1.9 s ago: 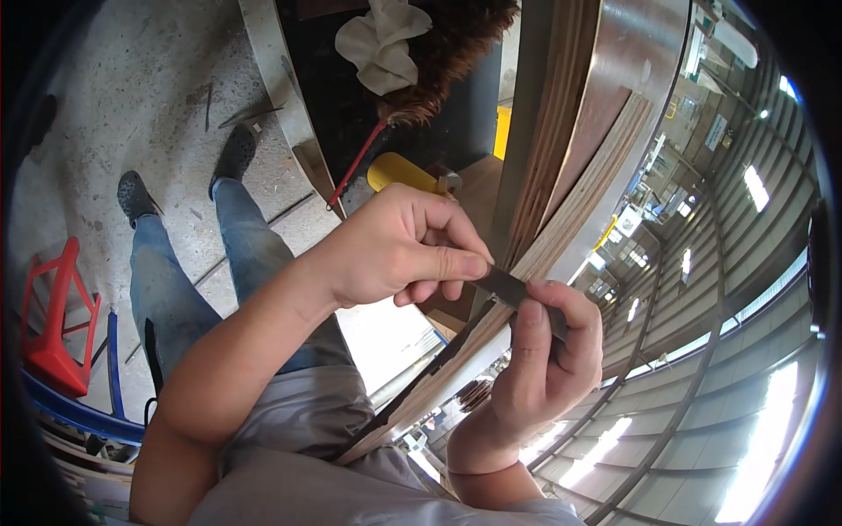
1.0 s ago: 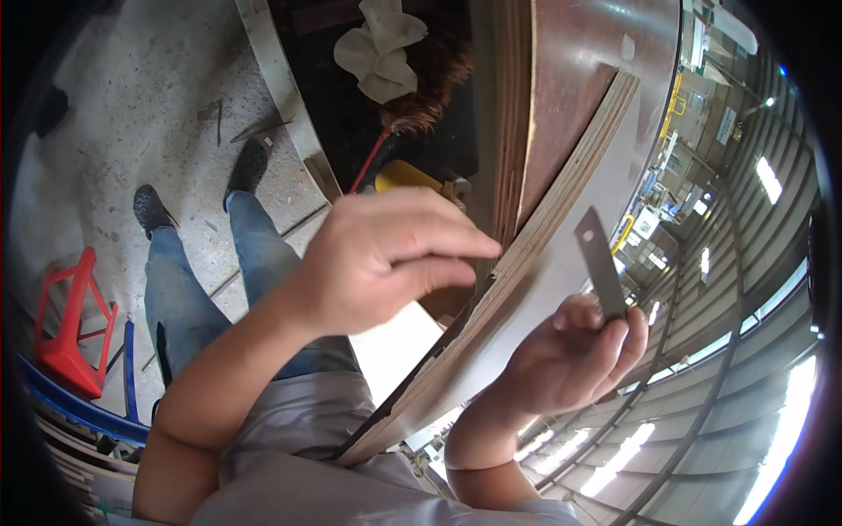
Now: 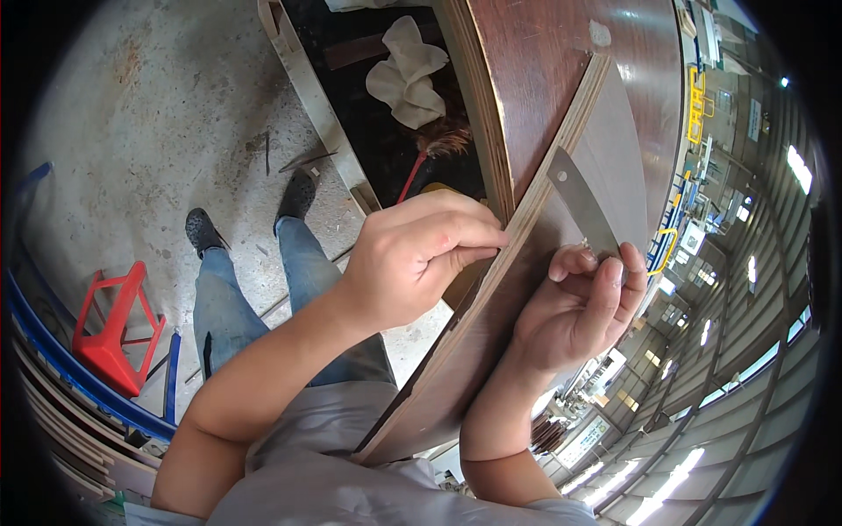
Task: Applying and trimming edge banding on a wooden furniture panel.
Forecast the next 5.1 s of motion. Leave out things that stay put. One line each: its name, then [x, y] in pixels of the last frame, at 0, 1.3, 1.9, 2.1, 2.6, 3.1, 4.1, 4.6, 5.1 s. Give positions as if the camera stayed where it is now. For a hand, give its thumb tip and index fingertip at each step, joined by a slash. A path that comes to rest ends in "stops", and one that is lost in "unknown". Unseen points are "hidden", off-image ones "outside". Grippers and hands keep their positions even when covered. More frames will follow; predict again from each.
flat metal blade: [584, 208] [550, 216] [524, 231] [519, 233] [447, 283] [495, 286] [481, 286] [488, 278] [486, 280]
left hand: [483, 245]/[495, 232] [476, 254]/[478, 252] [424, 298]/[418, 308] [383, 316]/[384, 321] [376, 248]/[380, 206] [449, 250]/[458, 254] [456, 264]/[466, 265] [462, 256]/[471, 260] [462, 255]/[473, 258]
right hand: [619, 278]/[630, 244] [594, 279]/[610, 252] [569, 299]/[587, 270] [561, 299]/[579, 272] [501, 310]/[513, 289] [507, 296]/[522, 274] [504, 286]/[504, 272] [510, 281]/[506, 269] [508, 284]/[505, 277]

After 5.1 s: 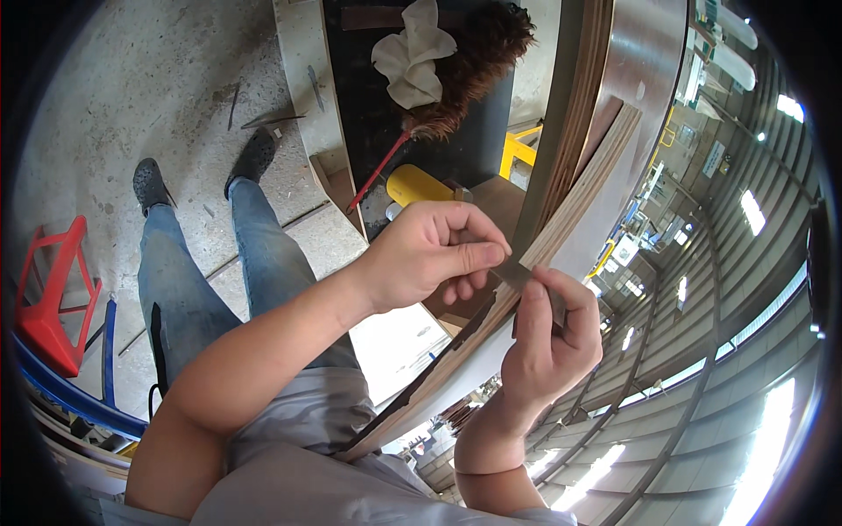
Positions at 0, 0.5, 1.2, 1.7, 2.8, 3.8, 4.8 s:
flat metal blade: [516, 275] [516, 269] [513, 258] [472, 323] [573, 181] [578, 148] [419, 325]
laminated plywood panel: [546, 259] [546, 259] [502, 328] [475, 370] [517, 329] [521, 317] [440, 390]
left hand: [497, 250]/[500, 253] [492, 244]/[500, 223] [470, 360]/[440, 349] [462, 368]/[432, 359] [462, 371]/[439, 359] [451, 380]/[427, 369] [403, 421]/[391, 411]
right hand: [536, 281]/[536, 274] [536, 288]/[542, 277] [538, 277]/[545, 281] [499, 335]/[501, 337] [611, 216]/[607, 209] [619, 184]/[616, 160] [455, 373]/[459, 374]

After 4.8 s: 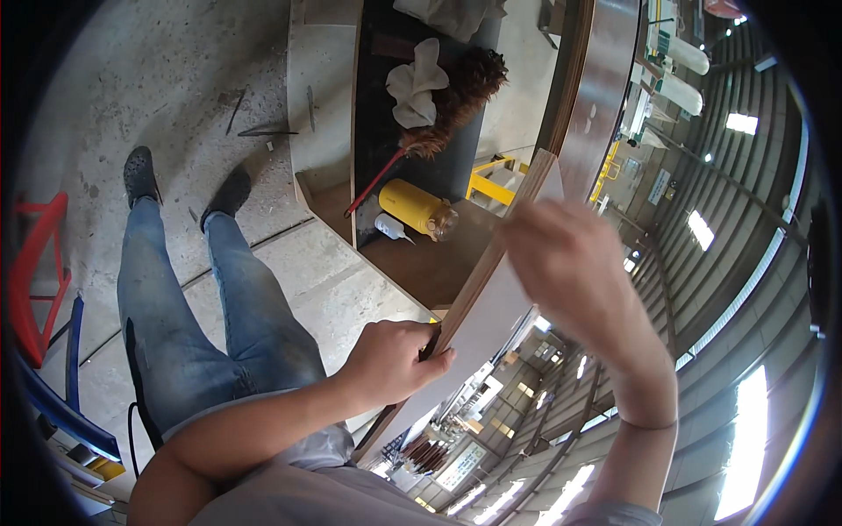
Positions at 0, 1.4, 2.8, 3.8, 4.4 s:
flat metal blade: [493, 222] [576, 241] [479, 285] stops
laminated plywood panel: [487, 309] [502, 297] [481, 306] stops
left hand: [451, 354]/[433, 353] [463, 326]/[442, 311] [453, 263]/[453, 254] [428, 236]/[432, 207] [462, 271]/[465, 264]
right hand: [520, 255]/[524, 253] [581, 271]/[586, 267] [486, 297]/[492, 284] [498, 299]/[506, 291] [494, 290]/[498, 279]

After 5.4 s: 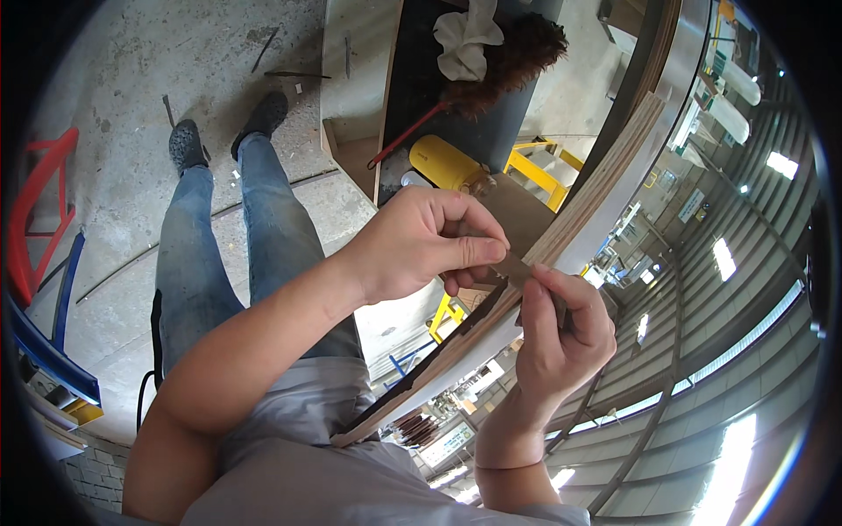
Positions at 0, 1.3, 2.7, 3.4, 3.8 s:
flat metal blade: [516, 270] [508, 284] [491, 301] stops
left hand: [498, 250]/[499, 250] [487, 267]/[487, 267] [470, 284]/[471, 286] stops
right hand: [537, 280]/[539, 272] [515, 296]/[527, 289] unknown

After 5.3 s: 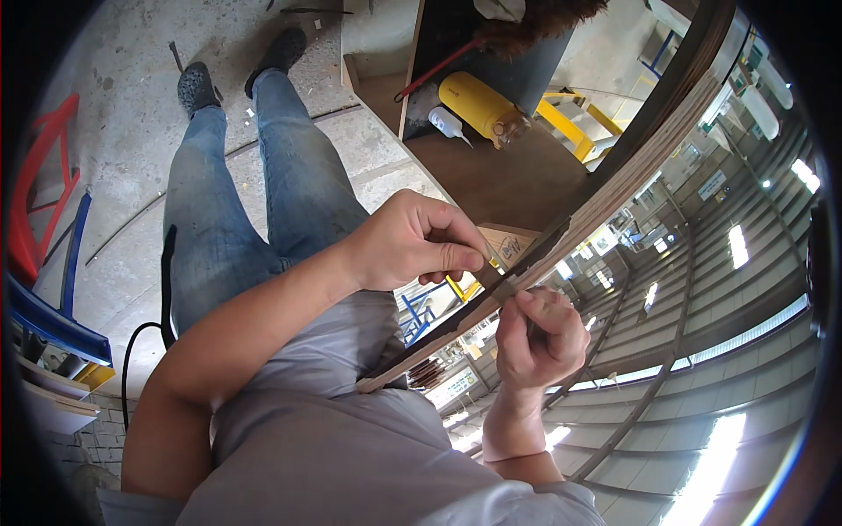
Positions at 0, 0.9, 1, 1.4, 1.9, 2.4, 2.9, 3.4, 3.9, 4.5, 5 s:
flat metal blade: [497, 284] [475, 303] [468, 306] [456, 313] [451, 318] [445, 323] [429, 330] [422, 334] [412, 342] [422, 316] [426, 314]
left hand: [480, 262]/[478, 258] [454, 283]/[456, 280] [451, 285]/[453, 282] [440, 292]/[446, 289] [432, 298]/[436, 296] [424, 304]/[427, 303] [413, 313]/[416, 311] [407, 317]/[411, 314] unknown
right hand: [510, 296]/[525, 302] [485, 314]/[500, 323] [482, 317]/[496, 325] [469, 324]/[482, 334] [463, 325]/[473, 334] [451, 334]/[465, 343] [442, 338]/[450, 348] [435, 343]/[443, 352] [423, 349]/[432, 357] [429, 329]/[442, 323] [435, 331]/[440, 329]

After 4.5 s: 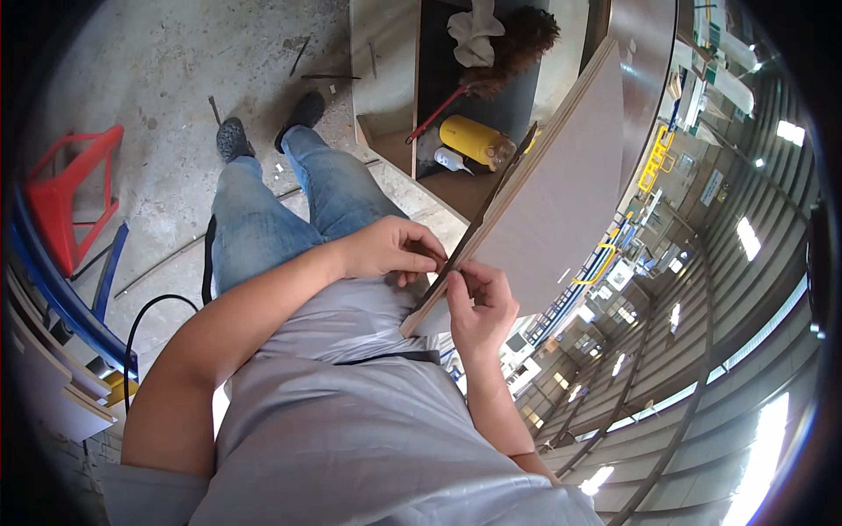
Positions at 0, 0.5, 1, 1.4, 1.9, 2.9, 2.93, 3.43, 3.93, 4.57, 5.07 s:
flat metal blade: [447, 267] [450, 262] [458, 259] [458, 260] [455, 263] [430, 295] [433, 292] [458, 241] [462, 253] [440, 288] [419, 328]
left hand: [432, 269]/[440, 264] [438, 257]/[447, 253] [441, 253]/[447, 249] [444, 250]/[447, 252] [440, 257]/[445, 255] [421, 279]/[427, 279] [420, 278]/[427, 278] [433, 211]/[445, 202] [447, 225]/[456, 221] [427, 304]/[425, 290] [389, 328]/[388, 318]
right hand: [455, 275]/[464, 268] [459, 271]/[463, 271] [471, 268]/[475, 265] [470, 265]/[470, 279] [467, 268]/[474, 289] [439, 301]/[451, 311] [441, 300]/[452, 310] [481, 261]/[483, 281] [478, 260]/[485, 278] [451, 295]/[460, 305] [453, 352]/[469, 359]

